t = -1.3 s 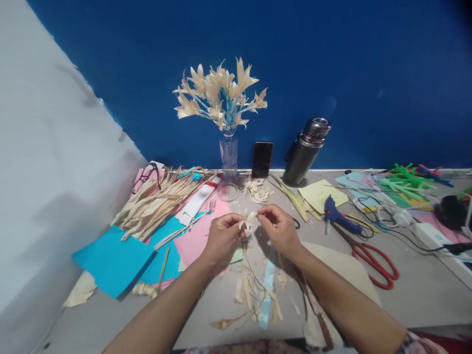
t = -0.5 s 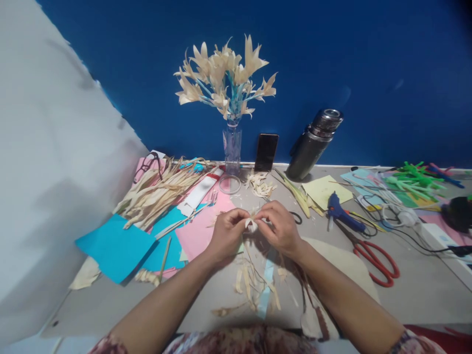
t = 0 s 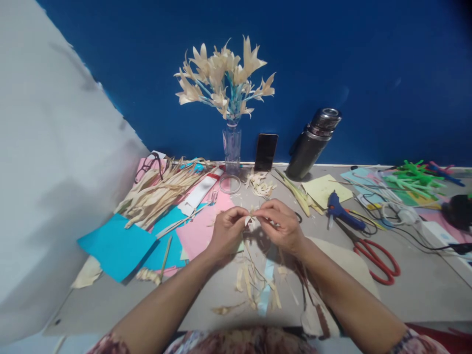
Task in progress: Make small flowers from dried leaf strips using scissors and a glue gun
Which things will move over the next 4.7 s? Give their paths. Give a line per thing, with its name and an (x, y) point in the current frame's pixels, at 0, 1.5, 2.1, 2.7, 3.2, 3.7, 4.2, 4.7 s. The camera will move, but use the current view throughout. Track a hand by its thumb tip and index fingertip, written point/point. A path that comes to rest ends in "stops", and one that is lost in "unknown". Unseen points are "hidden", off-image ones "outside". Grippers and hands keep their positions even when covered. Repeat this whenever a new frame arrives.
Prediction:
small dried-leaf flower: (252, 222) (253, 221) (255, 227) (257, 212) (284, 201) (287, 204) (289, 210) (292, 215)
blue hot glue gun: (339, 210) (339, 210) (339, 210) (340, 209) (339, 211) (368, 206) (351, 232) (345, 237)
left hand: (250, 220)/(251, 221) (258, 220)/(253, 223) (260, 225)/(255, 227) (263, 220)/(255, 219) (291, 210)/(280, 210) (292, 208)/(284, 210) (290, 213)/(288, 215) (292, 217)/(290, 219)
right hand: (261, 217)/(251, 214) (256, 218)/(258, 220) (256, 218)/(259, 223) (346, 212)/(348, 208) (352, 222)/(344, 211) (362, 214)/(355, 205) (338, 239)/(338, 236) (333, 243)/(335, 243)

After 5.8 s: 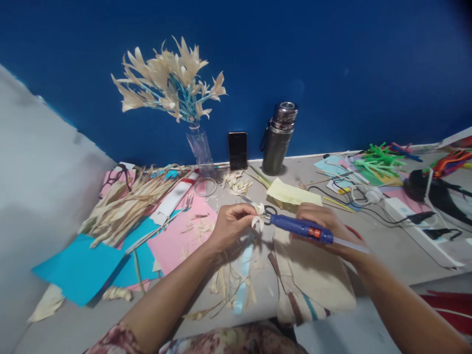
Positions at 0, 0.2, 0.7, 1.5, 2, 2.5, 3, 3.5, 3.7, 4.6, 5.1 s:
small dried-leaf flower: (258, 218) (258, 218) (259, 219) (259, 217) (259, 220) (258, 220) (258, 220) (256, 213) (254, 212) (240, 213) (243, 227)
blue hot glue gun: (302, 228) (301, 228) (302, 229) (305, 232) (303, 231) (303, 230) (303, 229) (299, 208) (299, 208) (296, 216) (296, 216)
left hand: (259, 218)/(257, 222) (259, 218)/(257, 221) (260, 219)/(258, 222) (258, 217)/(256, 220) (259, 220)/(257, 222) (261, 219)/(257, 222) (262, 219)/(258, 222) (260, 217)/(255, 220) (259, 215)/(254, 218) (244, 217)/(240, 219) (245, 228)/(241, 227)
right hand: (290, 239)/(300, 236) (290, 238)/(301, 237) (291, 235)/(309, 238) (295, 234)/(309, 241) (292, 235)/(310, 241) (290, 240)/(309, 240) (291, 242)/(310, 243) (300, 213)/(300, 208) (302, 214)/(298, 207) (245, 217)/(246, 217) (245, 226)/(247, 226)

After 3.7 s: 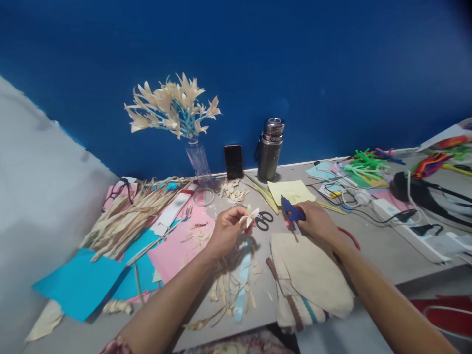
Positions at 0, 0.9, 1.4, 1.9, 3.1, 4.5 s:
small dried-leaf flower: (249, 216) (237, 218) (239, 230) (239, 230) (242, 221) (248, 223)
blue hot glue gun: (293, 212) (285, 224) stops
left hand: (254, 218)/(250, 222) (240, 220)/(237, 223) (241, 231)/(238, 231) (243, 236)/(238, 236) (241, 222)/(237, 223) (249, 228)/(244, 229)
right hand: (297, 219)/(293, 211) (241, 221)/(242, 222) (241, 229)/(243, 229) (241, 230)/(242, 234) (243, 221)/(247, 232) (244, 227)/(252, 226)

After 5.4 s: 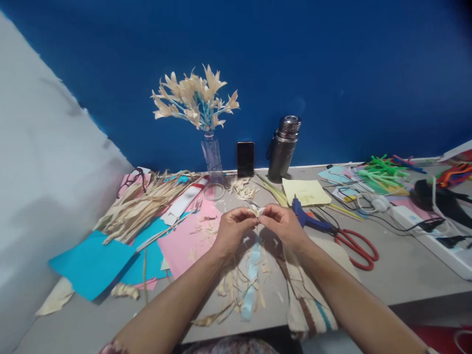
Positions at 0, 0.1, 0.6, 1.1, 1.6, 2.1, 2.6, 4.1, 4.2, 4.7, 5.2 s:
small dried-leaf flower: (257, 212) (258, 213) (256, 215) (254, 213) (251, 211) (250, 212) (238, 195) (217, 194) stops
left hand: (259, 221)/(255, 218) (259, 221)/(255, 218) (259, 220)/(252, 218) (256, 218)/(254, 217) (253, 215)/(252, 218) (253, 213)/(251, 214) (239, 201)/(234, 199) (217, 203)/(213, 200) stops
right hand: (259, 218)/(262, 221) (258, 219)/(260, 220) (256, 222)/(258, 219) (257, 219)/(256, 220) (257, 218)/(252, 219) (261, 213)/(258, 213) (266, 208)/(264, 209) (250, 184)/(253, 188) (250, 184)/(252, 188) (251, 183)/(251, 185) (247, 178)/(248, 178)

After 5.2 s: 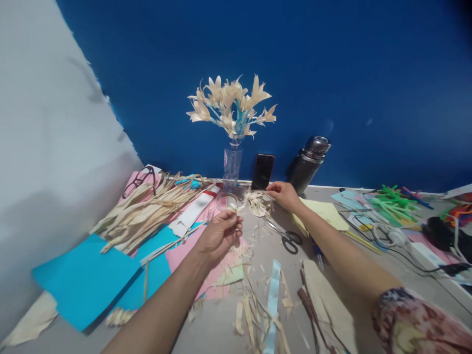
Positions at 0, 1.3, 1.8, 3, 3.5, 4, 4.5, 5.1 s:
small dried-leaf flower: (237, 207) (238, 210) (240, 215) (248, 224) (249, 221) (252, 221) (252, 225) (253, 221)
dried-leaf petal piece: (265, 192) (251, 223) (250, 231) (248, 233) (255, 227) (256, 225) (257, 235) (256, 223)
left hand: (239, 218)/(233, 216) (243, 218)/(238, 217) (249, 221)/(241, 222) (251, 226)/(244, 226) (250, 225)/(245, 226) (251, 226)/(246, 226) (257, 229)/(249, 226) (255, 228)/(249, 227)
right hand: (266, 192)/(267, 192) (257, 229)/(257, 228) (255, 227)/(252, 237) (248, 238)/(251, 244) (259, 230)/(261, 231) (257, 228)/(260, 232) (258, 235)/(256, 240) (260, 229)/(257, 232)

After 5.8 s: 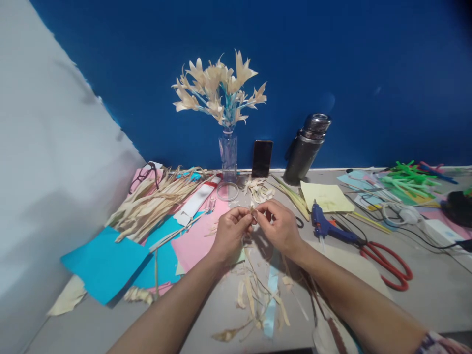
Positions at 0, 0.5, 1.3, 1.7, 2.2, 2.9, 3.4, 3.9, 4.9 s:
small dried-leaf flower: (252, 211) (251, 209) (244, 210) (245, 221) (249, 215) (252, 213) (252, 213) (243, 203) (252, 211)
left hand: (255, 215)/(252, 217) (256, 217)/(249, 216) (247, 216)/(241, 223) (250, 228)/(246, 235) (255, 222)/(251, 221) (254, 219)/(252, 223) (257, 218)/(250, 220) (249, 208)/(242, 212) (256, 217)/(252, 222)
right hand: (258, 212)/(256, 217) (258, 213)/(255, 217) (254, 217)/(253, 216) (247, 227)/(246, 223) (250, 218)/(252, 218) (253, 219)/(254, 216) (253, 218)/(251, 212) (263, 208)/(262, 209) (305, 196)/(308, 201)

